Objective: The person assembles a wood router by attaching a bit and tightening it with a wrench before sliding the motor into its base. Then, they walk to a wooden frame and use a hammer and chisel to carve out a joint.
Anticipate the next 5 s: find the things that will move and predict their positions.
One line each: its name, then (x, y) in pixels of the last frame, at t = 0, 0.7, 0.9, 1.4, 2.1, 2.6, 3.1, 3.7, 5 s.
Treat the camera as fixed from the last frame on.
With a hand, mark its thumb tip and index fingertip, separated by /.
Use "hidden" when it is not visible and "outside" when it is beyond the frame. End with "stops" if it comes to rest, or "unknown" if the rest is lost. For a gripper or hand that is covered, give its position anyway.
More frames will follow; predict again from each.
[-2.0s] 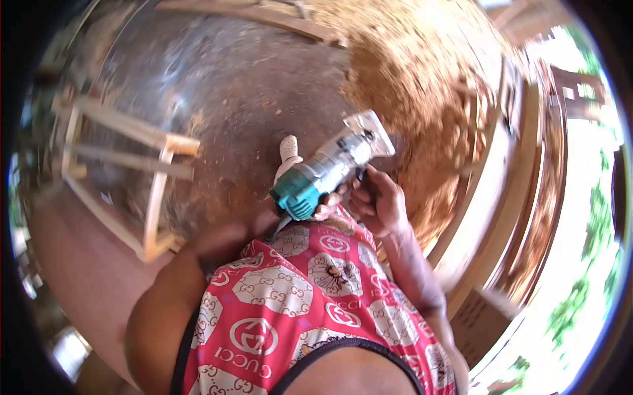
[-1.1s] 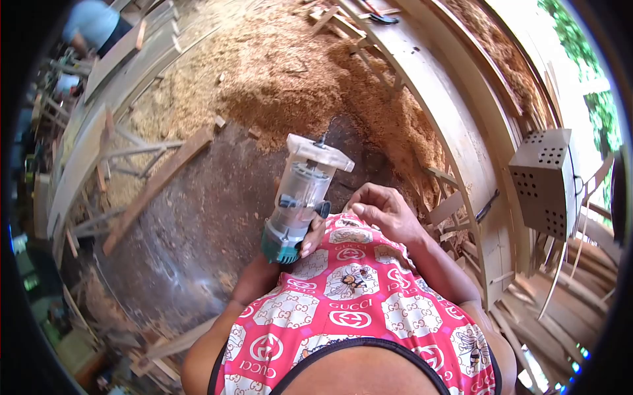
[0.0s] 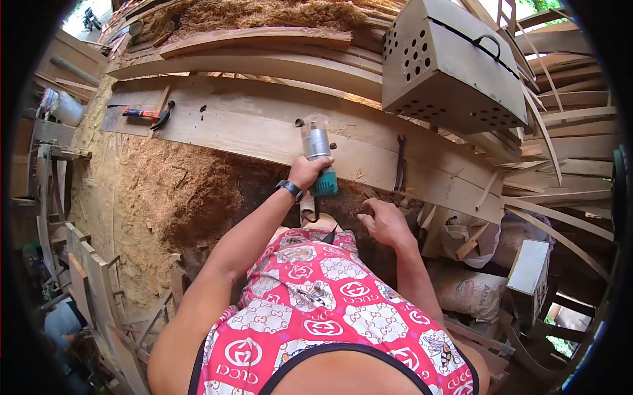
teal and silver trim router: (318, 154) (351, 149) (340, 139) (346, 136) (337, 137) stops
dark metal wrench: (400, 163) (400, 163) (393, 161) (395, 157) (413, 208) hidden hidden hidden (98, 308)
orange and blue claw hammer: (146, 114) (146, 114) (146, 114) (146, 114) (146, 114) (134, 126) (125, 215) (162, 331) (204, 389)
left hand: (321, 167)/(317, 169) (363, 154)/(361, 156) (356, 149)/(350, 152) (363, 141)/(336, 143) (218, 126)/(206, 123) (140, 124)/(143, 117) (148, 208)/(154, 214) (179, 317)/(188, 322) (216, 375)/(218, 375)
right hand: (351, 226)/(357, 215) (377, 182)/(387, 157) (391, 174)/(404, 165) (393, 173)/(404, 163) (403, 216)/(411, 215) (350, 269)/(355, 272) (303, 251)/(307, 253) (273, 260)/(275, 259) (101, 294)/(101, 291)

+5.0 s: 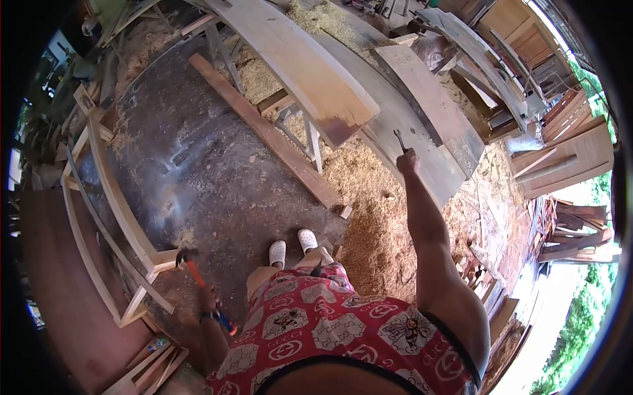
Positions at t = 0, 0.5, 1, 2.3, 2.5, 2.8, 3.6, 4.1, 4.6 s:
dark metal wrench: (401, 143) (398, 130) (392, 122) (357, 185) (357, 185) hidden hidden hidden hidden
orange and blue claw hammer: (200, 281) (243, 307) (255, 305) (232, 214) (269, 202) (299, 210) (173, 284) (179, 337) (188, 376)
left hand: (212, 281)/(214, 289) (255, 308)/(259, 313) (269, 308)/(271, 306) (190, 330)/(162, 313) unknown
right hand: (404, 156)/(406, 154) (400, 142)/(402, 138) (393, 133)/(398, 128) (222, 207)/(221, 213) (244, 194)/(247, 196) (281, 216)/(285, 214) (184, 282)/(181, 278) (179, 343)/(177, 340) (195, 380)/(192, 377)

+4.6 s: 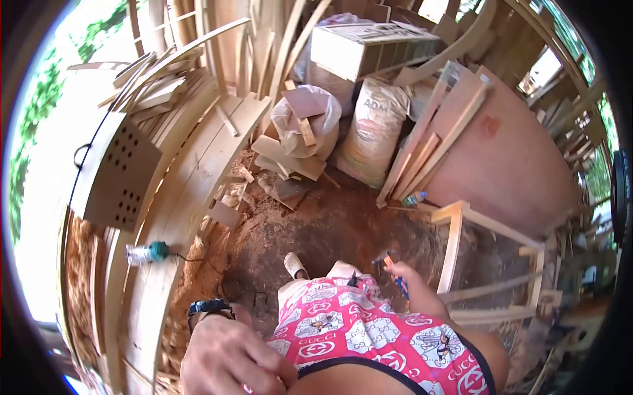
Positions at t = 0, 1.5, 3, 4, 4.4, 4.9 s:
orange and blue claw hammer: (395, 274) (322, 170) outside hidden hidden outside
left hand: outside (287, 236)/(279, 240) outside outside outside (503, 389)/(503, 384)
right hand: (385, 271)/(389, 274) (306, 177)/(311, 176) outside outside outside outside

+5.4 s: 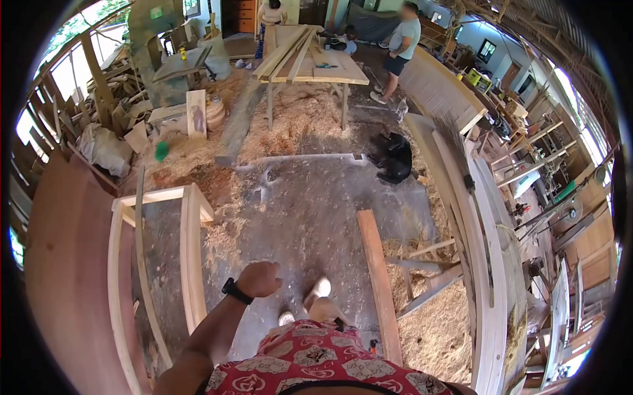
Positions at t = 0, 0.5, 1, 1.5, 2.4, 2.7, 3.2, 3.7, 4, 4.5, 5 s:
orange and blue claw hammer: (373, 347) (366, 251) (355, 136) (384, 122) (391, 88) (388, 80) (374, 73) (371, 68) (373, 59) (350, 52) (339, 59)
blue-handled chisel: (325, 66) (325, 66) (325, 66) (325, 66) (327, 69) (328, 68) (348, 55) (357, 50) (350, 61) (322, 83) (321, 78)
left hand: (280, 281)/(275, 273) (317, 190)/(313, 188) (327, 123)/(324, 125) (333, 78)/(330, 77) (324, 69)/(322, 68) (326, 70)/(324, 69) (345, 54)/(347, 55) (360, 52)/(356, 51) (354, 63)/(352, 64) (328, 85)/(326, 87) (325, 79)/(321, 81)
right hand: (364, 357)/(365, 356) (359, 253)/(362, 258) (352, 137)/(357, 142) (377, 120)/(378, 125) (386, 86)/(387, 90) (383, 78)/(385, 82) (372, 71)/(376, 76) (371, 68)/(373, 71) (367, 60)/(369, 61) (345, 52)/(347, 54) (336, 63)/(336, 62)

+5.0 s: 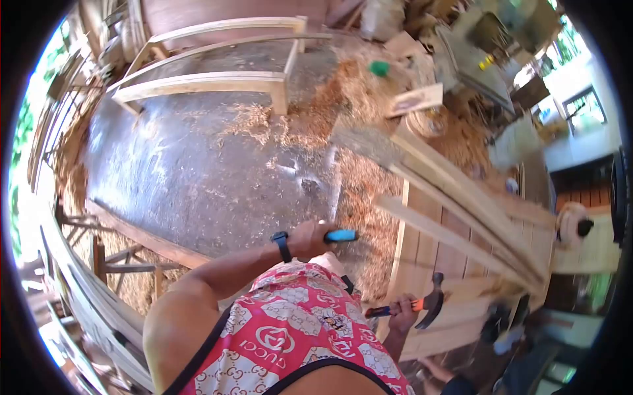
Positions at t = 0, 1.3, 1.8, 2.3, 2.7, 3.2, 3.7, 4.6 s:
orange and blue claw hammer: (410, 306) hidden (245, 90) (199, 44) (192, 45) (204, 32) (210, 49) (197, 62)
blue-handled chisel: (338, 236) (155, 119) (146, 91) (146, 68) (125, 73) (126, 61) (133, 44) (161, 0)
long thin wooden strip: (213, 47) (213, 47) (213, 47) (213, 47) (213, 47) (213, 47) (200, 60) (216, 66)
left hand: (333, 244)/(331, 235) (155, 124)/(157, 119) (146, 94)/(147, 90) (144, 71)/(145, 69) (124, 75)/(125, 74) (127, 61)/(126, 62) (134, 46)/(133, 46) (161, 3)/(161, 2)
right hand: (402, 295)/(404, 297) (282, 144)/(286, 143) (237, 95)/(240, 95) (199, 51)/(202, 49) (191, 49)/(192, 48) (200, 40)/(204, 38) (202, 57)/(208, 55) (188, 66)/(192, 68)

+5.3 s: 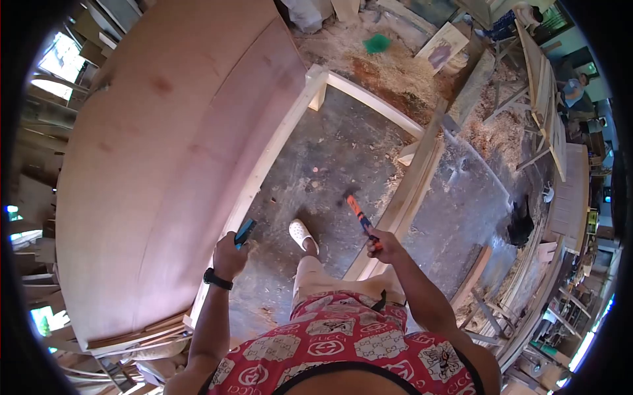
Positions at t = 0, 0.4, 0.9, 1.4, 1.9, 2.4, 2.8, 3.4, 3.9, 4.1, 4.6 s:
orange and blue claw hammer: (362, 219) (427, 190) (372, 162) (401, 115) (378, 95) (328, 87) (318, 91) (313, 89) (312, 93) (313, 90) (318, 93)
blue-handled chisel: (243, 233) (312, 181) (348, 155) (392, 118) (371, 98) (323, 90) (314, 93) (307, 90) (307, 94) (308, 91) (313, 96)
rectangular wooden frame: (316, 202) (316, 202) (316, 202) (316, 202) (316, 202) (332, 170) (331, 168) (332, 177) stops
left hand: (247, 243)/(240, 240) (300, 199)/(300, 186) (337, 171)/(346, 151) (361, 118)/(354, 112) (290, 130)/(285, 144) (252, 159)/(265, 171) (253, 162)/(258, 167) (241, 176)/(251, 180) (241, 178)/(252, 179) (242, 183)/(251, 181) (247, 182)/(254, 181)
right hand: (371, 228)/(366, 235) (419, 233)/(398, 214) (363, 153)/(356, 139) (391, 109)/(385, 111) (369, 90)/(367, 94) (321, 92)/(322, 88) (310, 95)/(313, 90) (303, 91)/(307, 90) (303, 95)/(306, 94) (304, 92)/(307, 91) (309, 98)/(312, 96)

